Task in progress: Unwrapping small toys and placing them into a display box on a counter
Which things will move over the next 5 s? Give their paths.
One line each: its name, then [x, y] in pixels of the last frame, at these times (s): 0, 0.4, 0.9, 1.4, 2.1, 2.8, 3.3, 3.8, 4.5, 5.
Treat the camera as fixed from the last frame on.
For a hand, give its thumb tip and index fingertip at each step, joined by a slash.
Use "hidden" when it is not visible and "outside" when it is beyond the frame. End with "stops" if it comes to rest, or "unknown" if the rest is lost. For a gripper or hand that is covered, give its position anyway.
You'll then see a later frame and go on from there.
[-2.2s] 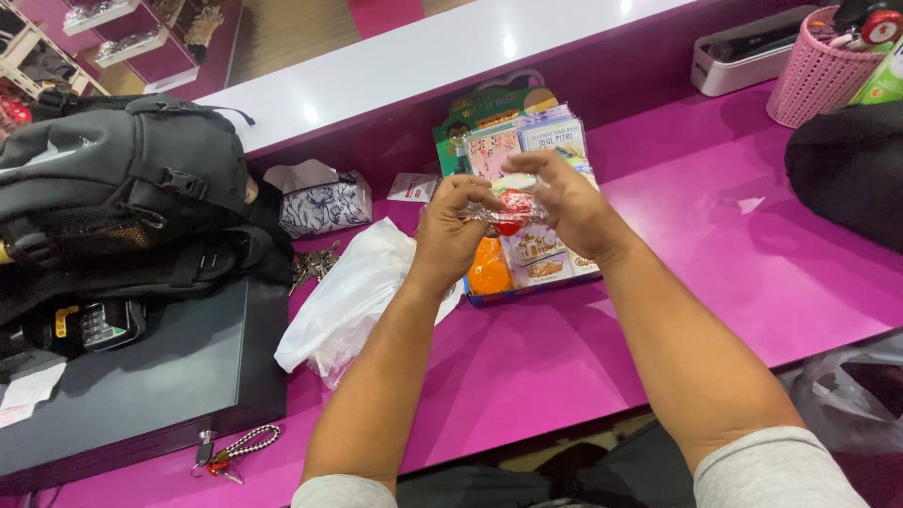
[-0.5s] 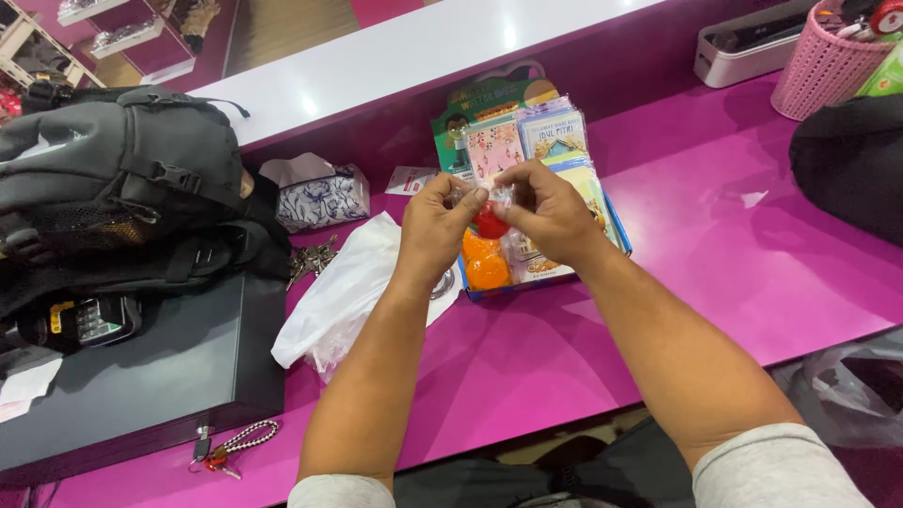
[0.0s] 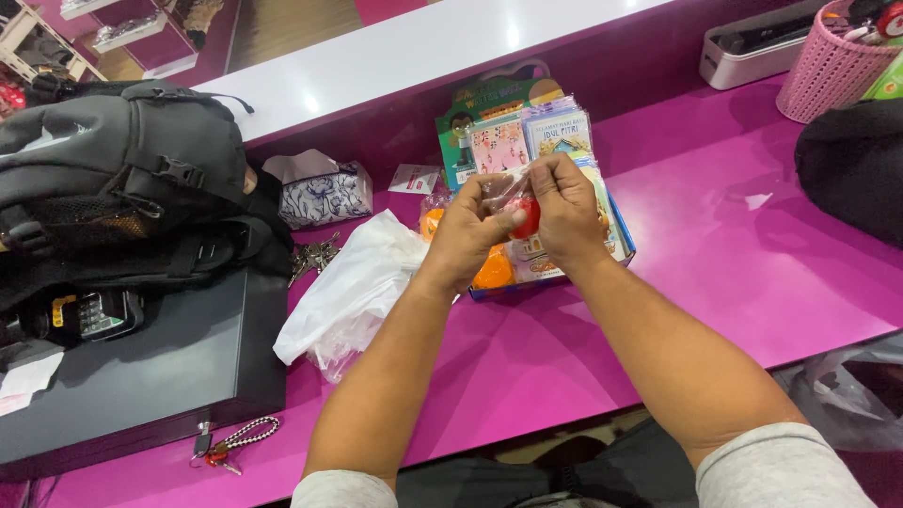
red strawberry toy in clear wrapper: [522, 217] [520, 219] [515, 216] [498, 210] [490, 202] [506, 185] [469, 189] [480, 203] [476, 200] [466, 200]
left hand: [523, 212]/[509, 183] [529, 207]/[520, 188] [510, 192]/[509, 193] [484, 182]/[488, 198] [466, 184]/[443, 162] [512, 209]/[489, 158] [460, 179]/[445, 164] [477, 195]/[472, 181] [476, 213]/[467, 188] [469, 214]/[461, 180]
right hand: [543, 163]/[533, 178] [549, 163]/[539, 161] [538, 168]/[543, 154] [513, 189]/[506, 165] [489, 220]/[497, 169] [504, 192]/[512, 174] [483, 220]/[491, 185] [505, 197]/[509, 190] [505, 201]/[506, 194] [492, 241]/[474, 207]

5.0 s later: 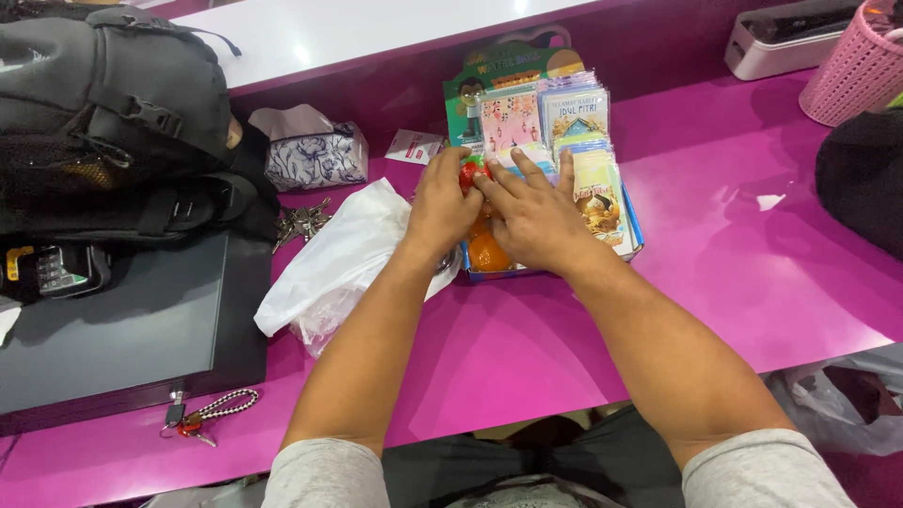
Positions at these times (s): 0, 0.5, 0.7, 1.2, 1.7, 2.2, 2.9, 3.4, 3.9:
round orange toy in clear wrapper: hidden hidden hidden hidden hidden [433, 193] [510, 175] [533, 170] [504, 174]
left hand: [473, 187]/[468, 150] [465, 196]/[481, 157] [467, 196]/[484, 158] [478, 193]/[485, 165] [453, 170]/[457, 122] [427, 200]/[423, 167] [503, 159]/[496, 139] [500, 151]/[495, 128] [495, 152]/[495, 137]
right hand: [497, 219]/[481, 181] [491, 216]/[476, 183] [494, 215]/[479, 184] [499, 219]/[485, 190] [504, 195]/[500, 174] [512, 178]/[510, 164] [477, 213]/[508, 139] [540, 173]/[538, 134] [554, 155]/[543, 138]

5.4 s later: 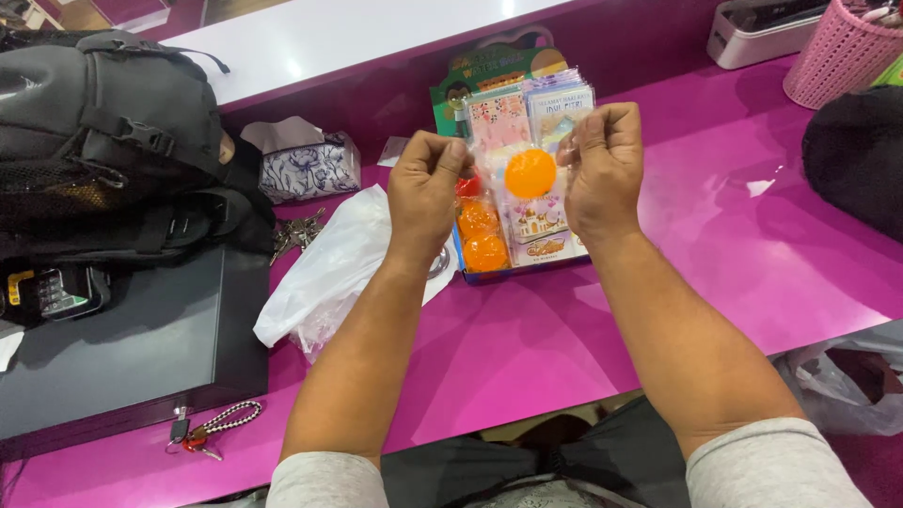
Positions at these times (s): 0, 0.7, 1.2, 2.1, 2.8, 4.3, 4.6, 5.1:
round orange toy in clear wrapper: [531, 174] [516, 178] [497, 169] [508, 179] [485, 176] [487, 181] [492, 203] [488, 177]
left hand: [459, 142]/[464, 154] [477, 148]/[480, 156] [456, 136]/[456, 153] [479, 142]/[494, 150] [455, 137]/[473, 151] [472, 143]/[471, 151] [483, 146]/[479, 154] [462, 140]/[461, 145]
right hand: [595, 109]/[594, 125] [595, 118]/[585, 127] [546, 136]/[549, 154] [557, 124]/[558, 143] [523, 159]/[513, 131] [553, 144]/[528, 141] [553, 143]/[527, 140] [524, 149]/[512, 150]

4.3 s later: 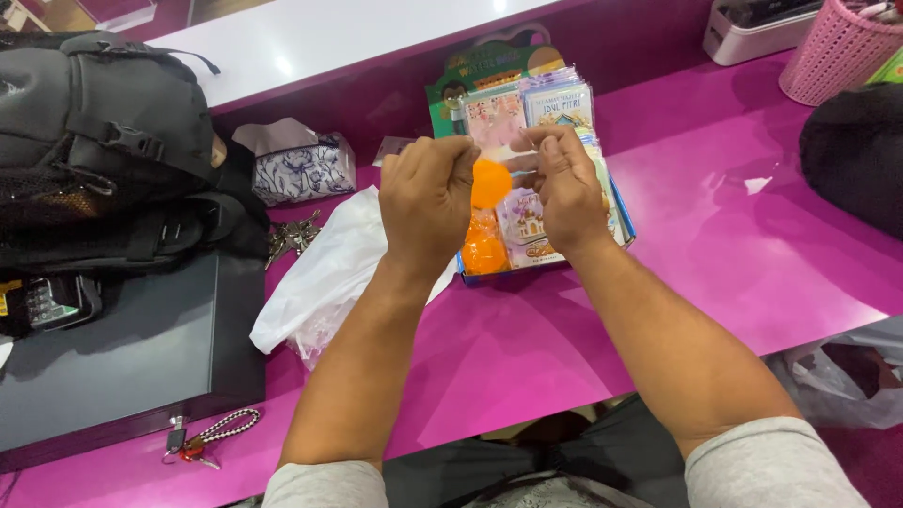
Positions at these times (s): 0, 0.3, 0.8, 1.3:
round orange toy in clear wrapper: [488, 183] [493, 206] [488, 179] [510, 183]
right hand: [554, 144]/[528, 141] [554, 143]/[526, 140] [524, 149]/[511, 150] [544, 137]/[531, 150]

